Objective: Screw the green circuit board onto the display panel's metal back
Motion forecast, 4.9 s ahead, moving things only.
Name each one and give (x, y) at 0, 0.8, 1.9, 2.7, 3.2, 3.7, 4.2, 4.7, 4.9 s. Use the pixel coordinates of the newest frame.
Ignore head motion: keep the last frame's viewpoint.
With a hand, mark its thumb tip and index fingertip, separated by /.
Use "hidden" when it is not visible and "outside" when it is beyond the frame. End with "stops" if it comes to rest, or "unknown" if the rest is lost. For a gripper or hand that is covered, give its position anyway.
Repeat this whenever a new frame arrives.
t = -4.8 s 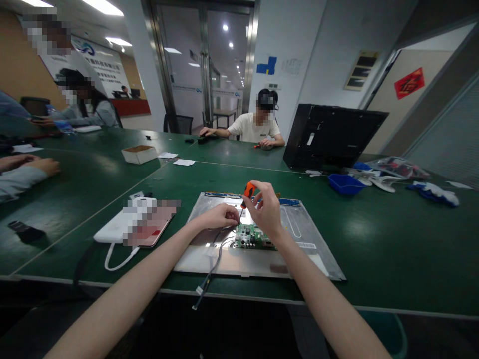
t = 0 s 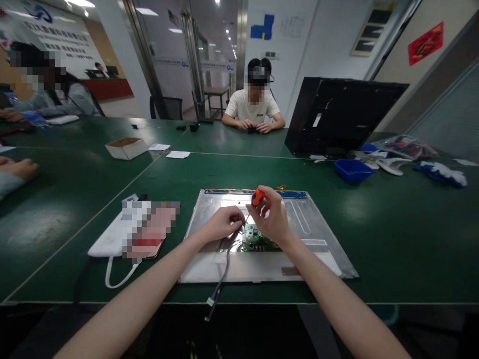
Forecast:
right hand: (250, 207)/(259, 189) (248, 209)/(253, 191) (249, 197)/(250, 183) (250, 202)/(253, 184) (251, 203)/(258, 182) (247, 204)/(249, 184) (249, 204)/(255, 185) (250, 204)/(255, 183) (249, 203)/(255, 179)

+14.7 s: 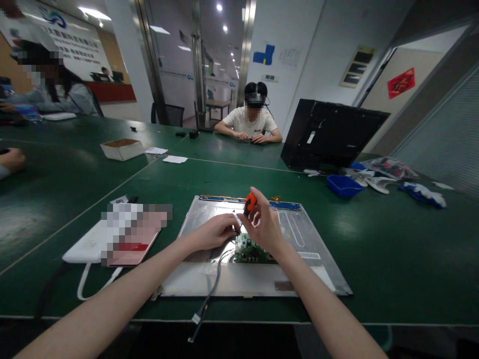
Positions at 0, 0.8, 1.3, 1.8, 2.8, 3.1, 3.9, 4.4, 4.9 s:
orange and black screwdriver: (249, 206) (249, 206) (252, 205) (249, 207) (249, 205) (251, 206) (261, 199) (259, 200) (258, 202)
left hand: (236, 234)/(241, 234) (235, 233)/(241, 233) (235, 233)/(240, 234) (235, 233)/(241, 234) (235, 234)/(242, 234) (235, 234)/(241, 233) (227, 221)/(234, 217) (227, 221)/(232, 220) (225, 220)/(228, 221)
right hand: (242, 215)/(251, 190) (244, 214)/(252, 189) (245, 214)/(255, 190) (243, 214)/(253, 191) (245, 215)/(253, 189) (246, 214)/(256, 189) (254, 205)/(271, 182) (252, 207)/(266, 183) (252, 207)/(265, 184)

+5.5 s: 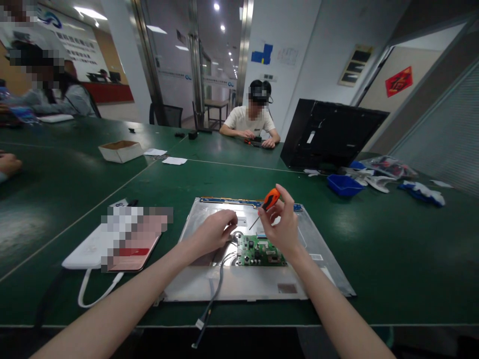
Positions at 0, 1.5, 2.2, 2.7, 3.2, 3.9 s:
orange and black screwdriver: (268, 202) (265, 209) (263, 212) stops
left hand: (233, 226)/(235, 228) (239, 253)/(243, 256) (241, 263)/(245, 262) (242, 264)/(245, 263) (241, 260)/(244, 263) (241, 265)/(243, 265)
right hand: (261, 210)/(276, 185) (258, 218)/(274, 192) (256, 220)/(271, 194) stops

